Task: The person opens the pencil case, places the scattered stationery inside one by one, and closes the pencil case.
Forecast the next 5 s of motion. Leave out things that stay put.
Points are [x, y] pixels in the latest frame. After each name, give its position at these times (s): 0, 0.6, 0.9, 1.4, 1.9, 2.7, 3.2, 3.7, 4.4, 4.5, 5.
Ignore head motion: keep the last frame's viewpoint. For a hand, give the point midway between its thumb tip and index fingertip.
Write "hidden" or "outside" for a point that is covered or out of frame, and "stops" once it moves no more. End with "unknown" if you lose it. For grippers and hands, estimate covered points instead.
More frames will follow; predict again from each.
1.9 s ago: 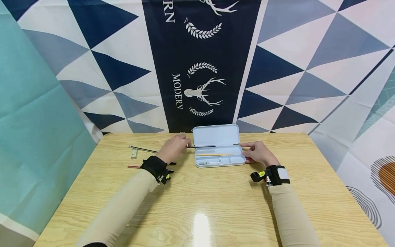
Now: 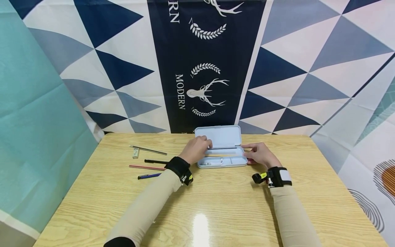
dark blue pencil: [216, 148] [222, 148] [223, 149] [222, 151] stops

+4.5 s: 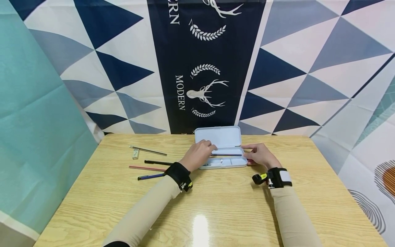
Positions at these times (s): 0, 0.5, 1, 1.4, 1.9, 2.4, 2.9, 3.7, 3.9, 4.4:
left hand: [219, 151] [215, 152] [207, 156] [200, 157] [191, 159] [180, 161] [172, 163] [166, 164] stops

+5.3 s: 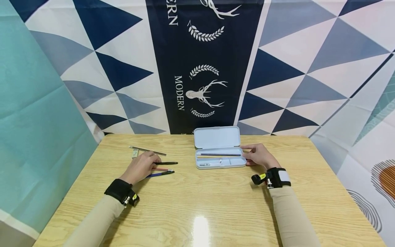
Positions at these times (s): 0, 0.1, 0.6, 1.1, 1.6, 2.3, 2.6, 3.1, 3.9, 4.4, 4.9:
black pen: [161, 163] [161, 163] [161, 157] [161, 150] [161, 142] [162, 143] [164, 143] [169, 143] [178, 141] [184, 141] [192, 142]
left hand: [164, 164] [164, 164] [162, 158] [162, 150] [162, 143] [164, 144] [165, 144] [172, 143] [180, 142] [187, 140] [195, 140]

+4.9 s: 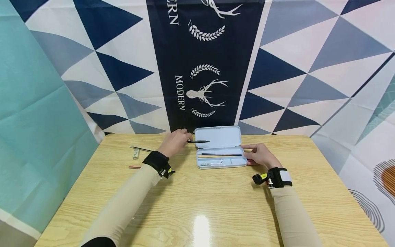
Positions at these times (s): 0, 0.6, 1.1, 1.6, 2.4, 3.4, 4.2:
black pen: [193, 141] [201, 143] [207, 145] [212, 146] [216, 150] stops
left hand: [195, 140] [203, 143] [210, 145] [215, 147] [219, 150] [220, 152] [221, 148]

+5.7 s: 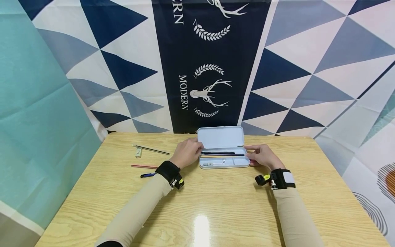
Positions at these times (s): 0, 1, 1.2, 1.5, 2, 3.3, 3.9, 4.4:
left hand: [207, 149] [193, 149] [190, 149] [185, 150] [173, 152] [151, 152] [145, 151] [146, 152]

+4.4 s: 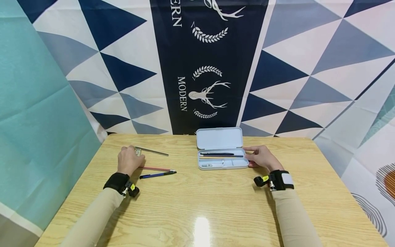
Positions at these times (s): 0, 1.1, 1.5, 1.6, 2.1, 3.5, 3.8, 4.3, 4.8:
small white eraser: [138, 152] [139, 154] [140, 153] [140, 153] [138, 148] [158, 148] [165, 150] [174, 154] [183, 155]
left hand: [145, 153] [145, 154] [145, 155] [145, 155] [147, 148] [163, 149] [170, 151] [179, 155] [188, 155]

